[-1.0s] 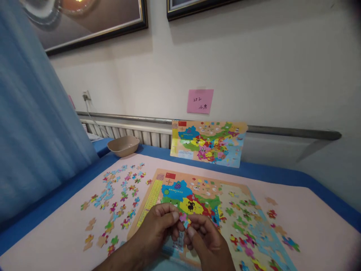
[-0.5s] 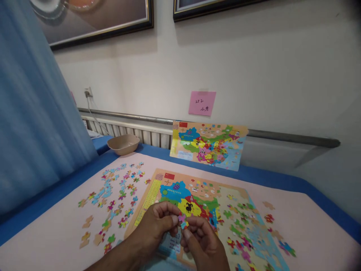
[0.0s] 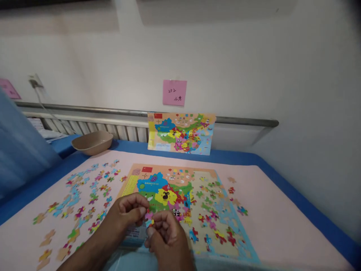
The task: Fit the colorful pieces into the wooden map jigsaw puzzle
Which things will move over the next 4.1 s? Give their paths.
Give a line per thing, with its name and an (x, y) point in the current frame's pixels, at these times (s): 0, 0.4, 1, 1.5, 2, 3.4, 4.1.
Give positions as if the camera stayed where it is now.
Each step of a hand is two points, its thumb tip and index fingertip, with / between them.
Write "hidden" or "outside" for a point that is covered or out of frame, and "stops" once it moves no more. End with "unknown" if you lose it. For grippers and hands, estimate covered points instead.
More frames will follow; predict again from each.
right hand: (145, 227)/(151, 223) (142, 232)/(150, 228) (150, 219)/(155, 218) (156, 212)/(160, 216) (154, 218)/(158, 218) (158, 214)/(159, 213) (155, 213)/(159, 214)

